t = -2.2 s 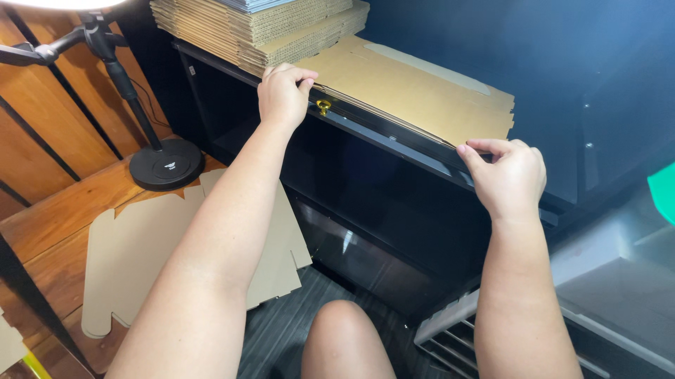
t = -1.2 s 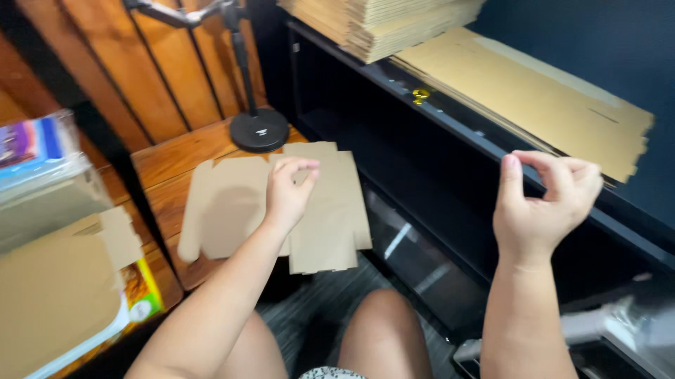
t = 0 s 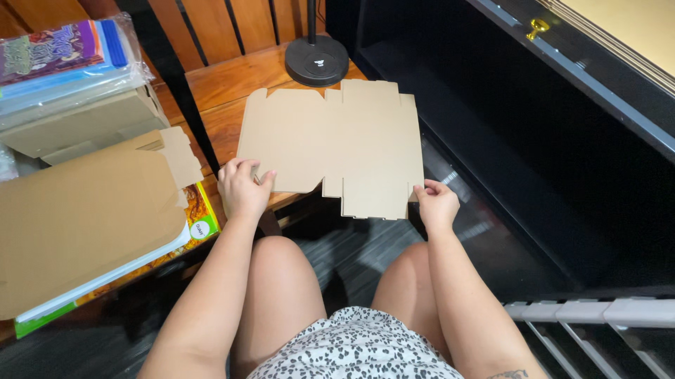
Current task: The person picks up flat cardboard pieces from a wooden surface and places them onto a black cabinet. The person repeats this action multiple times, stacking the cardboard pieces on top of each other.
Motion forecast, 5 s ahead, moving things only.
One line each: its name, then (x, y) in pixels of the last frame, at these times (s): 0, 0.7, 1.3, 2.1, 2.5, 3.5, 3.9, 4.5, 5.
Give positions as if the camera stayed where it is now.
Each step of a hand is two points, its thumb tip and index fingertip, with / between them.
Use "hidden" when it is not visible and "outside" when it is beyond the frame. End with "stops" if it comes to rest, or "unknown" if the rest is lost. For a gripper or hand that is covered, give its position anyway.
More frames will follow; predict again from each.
flat die-cut cardboard box blank: (331, 145) (335, 144) (346, 143) (294, 132) (292, 139) (294, 135) (312, 159) (305, 117) (325, 97)
left hand: (271, 175)/(257, 166) (273, 176)/(258, 167) (272, 177)/(256, 167) (230, 164)/(220, 151) (271, 176)/(256, 162) (236, 138)/(210, 139) (251, 131)/(239, 125) (244, 126)/(229, 130) (258, 137)/(222, 132)
right hand: (416, 189)/(425, 184) (423, 184)/(429, 178) (427, 165)/(437, 152) (312, 151)/(317, 135) (324, 158)/(346, 147) (343, 167)/(345, 144) (371, 167)/(361, 150) (380, 159)/(382, 156) (405, 154)/(422, 131)

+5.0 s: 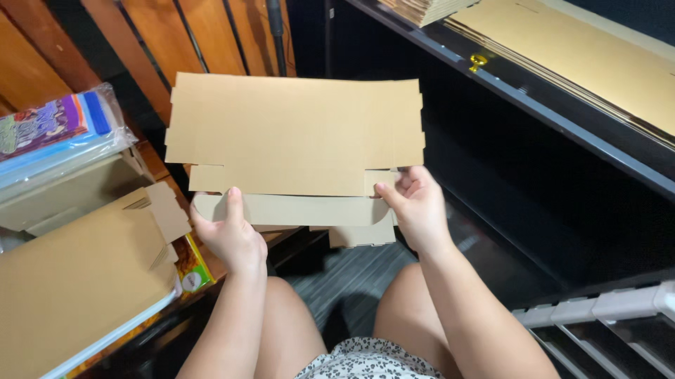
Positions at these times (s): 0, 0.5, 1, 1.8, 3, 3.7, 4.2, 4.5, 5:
flat die-cut cardboard box blank: (295, 145) (480, 64) (654, 20) (600, 36) (592, 47) stops
left hand: (238, 187)/(203, 186) (375, 104)/(356, 85) (544, 3)/outside (493, 18)/outside (489, 35)/(496, 30) stops
right hand: (376, 185)/(388, 162) (596, 130)/(606, 118) outside outside (644, 120)/(674, 109) (635, 117)/(670, 112) (634, 116)/(664, 116) (637, 113)/(665, 116) (648, 115)/(669, 117)

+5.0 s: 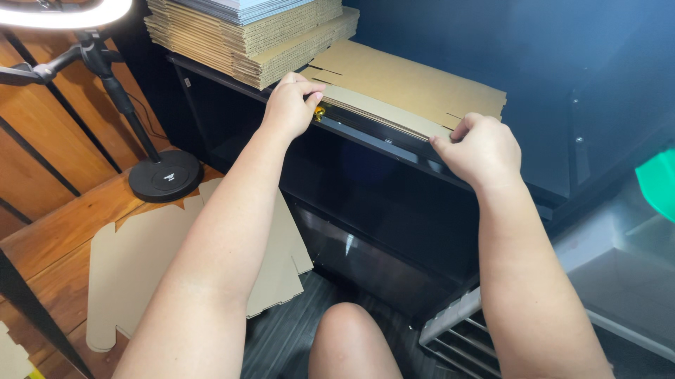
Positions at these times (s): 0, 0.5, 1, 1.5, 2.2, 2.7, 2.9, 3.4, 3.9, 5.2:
flat die-cut cardboard box blank: (400, 89) (369, 100) stops
flat die-cut cardboard box blank: (169, 256) (169, 256) (169, 256) (169, 256) (162, 269) (165, 268) (177, 263) (173, 264) (170, 266) (121, 275)
left hand: (318, 95)/(324, 89) (256, 154)/(257, 139) (128, 297)/(121, 291) (133, 304)/(111, 302) (133, 305)/(111, 302) (133, 305)/(110, 304) (150, 301)/(141, 287) (263, 314)/(252, 272) (255, 306)/(251, 289) (184, 318)/(188, 315)
right hand: (440, 139)/(454, 138) (434, 123)/(437, 139) (288, 232)/(290, 230) (293, 246)/(301, 240) (293, 245)/(296, 239) (303, 242)/(300, 233) (301, 243)/(299, 235) (305, 242)/(304, 235) (306, 242)/(305, 235) (237, 268)/(237, 258)

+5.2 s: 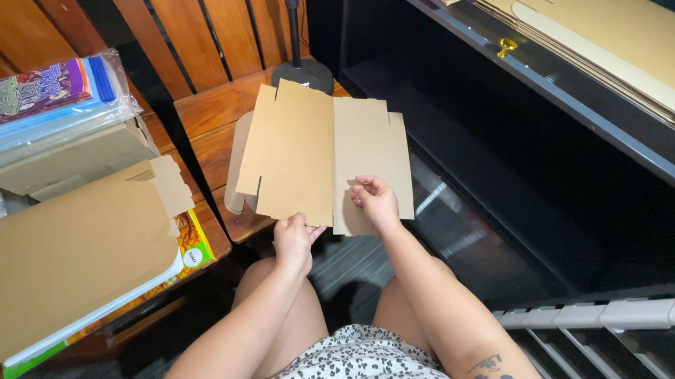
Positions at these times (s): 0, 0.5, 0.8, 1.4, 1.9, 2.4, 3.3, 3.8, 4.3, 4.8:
flat die-cut cardboard box blank: (290, 156) (304, 176) (311, 181) (317, 173) (314, 170) (303, 150) outside outside outside (661, 37)
left hand: (304, 214)/(304, 212) (293, 228)/(293, 225) (283, 220)/(271, 214) (254, 206)/(237, 197) (254, 203)/(221, 195) (233, 196)/(186, 182) outside outside outside (535, 7)/(540, 3)
right hand: (355, 188)/(357, 179) (341, 168)/(341, 170) (342, 184)/(348, 177) (375, 188)/(379, 188) (378, 193)/(387, 187) (386, 186)/(395, 174) outside outside outside outside

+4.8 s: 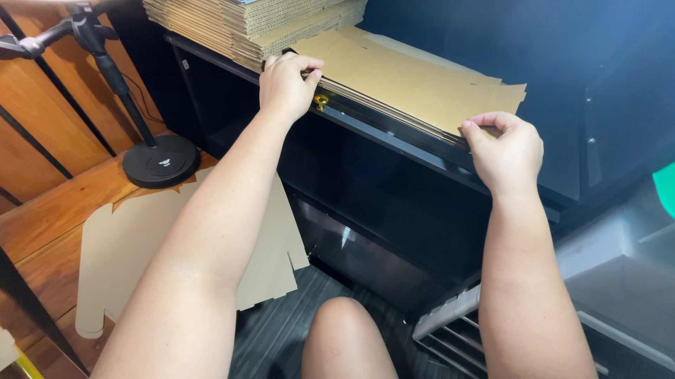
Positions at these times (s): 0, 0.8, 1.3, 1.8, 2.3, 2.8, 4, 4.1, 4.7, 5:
flat die-cut cardboard box blank: (406, 81) (406, 79) (408, 79) (408, 80) (412, 82) (411, 82) (336, 101) stops
flat die-cut cardboard box blank: (156, 247) (156, 247) (156, 247) (156, 247) (156, 247) (156, 247) (156, 247) (156, 247) (125, 266) (99, 278)
left hand: (318, 70)/(323, 65) (315, 75)/(322, 68) (315, 74)/(320, 70) (317, 76)/(316, 70) (336, 83)/(345, 74) (336, 82)/(343, 77) (185, 226)/(182, 219) (166, 240)/(162, 234) (123, 288)/(91, 286) (122, 288)/(91, 287)
right hand: (468, 125)/(469, 127) (470, 128)/(475, 128) (468, 128)/(476, 130) (477, 130)/(482, 129) (500, 134)/(487, 132) (499, 132)/(486, 130) (347, 196)/(347, 191) (339, 202)/(339, 198) (288, 240)/(297, 234) (290, 243)/(296, 236)

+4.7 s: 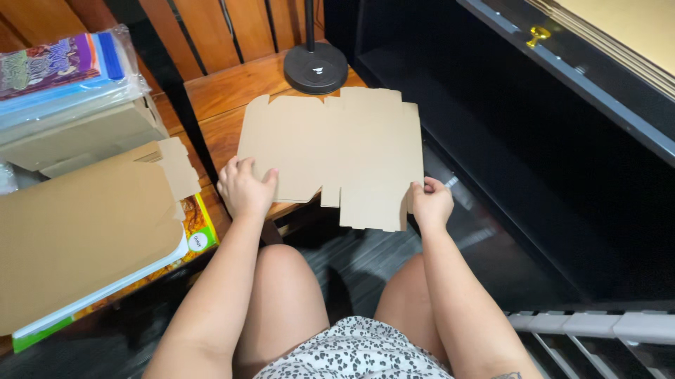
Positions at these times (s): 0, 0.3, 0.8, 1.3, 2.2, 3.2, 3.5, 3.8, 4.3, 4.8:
flat die-cut cardboard box blank: (332, 153) (317, 155) (320, 156) (321, 160) (314, 153) (297, 138) (312, 138) (313, 143) (292, 173) (311, 168)
left hand: (273, 173)/(252, 163) (274, 173)/(254, 163) (303, 181)/(305, 173) (358, 238)/(363, 196) (339, 196)/(341, 187) (333, 210)/(334, 216) (259, 182)/(257, 185) (253, 163)/(241, 160) (286, 143)/(267, 156) (310, 152)/(298, 158)
right hand: (416, 184)/(425, 182) (417, 188)/(425, 182) (421, 185)/(424, 181) (422, 187)/(424, 184) (449, 175)/(447, 172) (334, 183)/(340, 170) (355, 184)/(361, 169) (371, 183)/(376, 165) (383, 191)/(383, 171) (433, 166)/(412, 170)

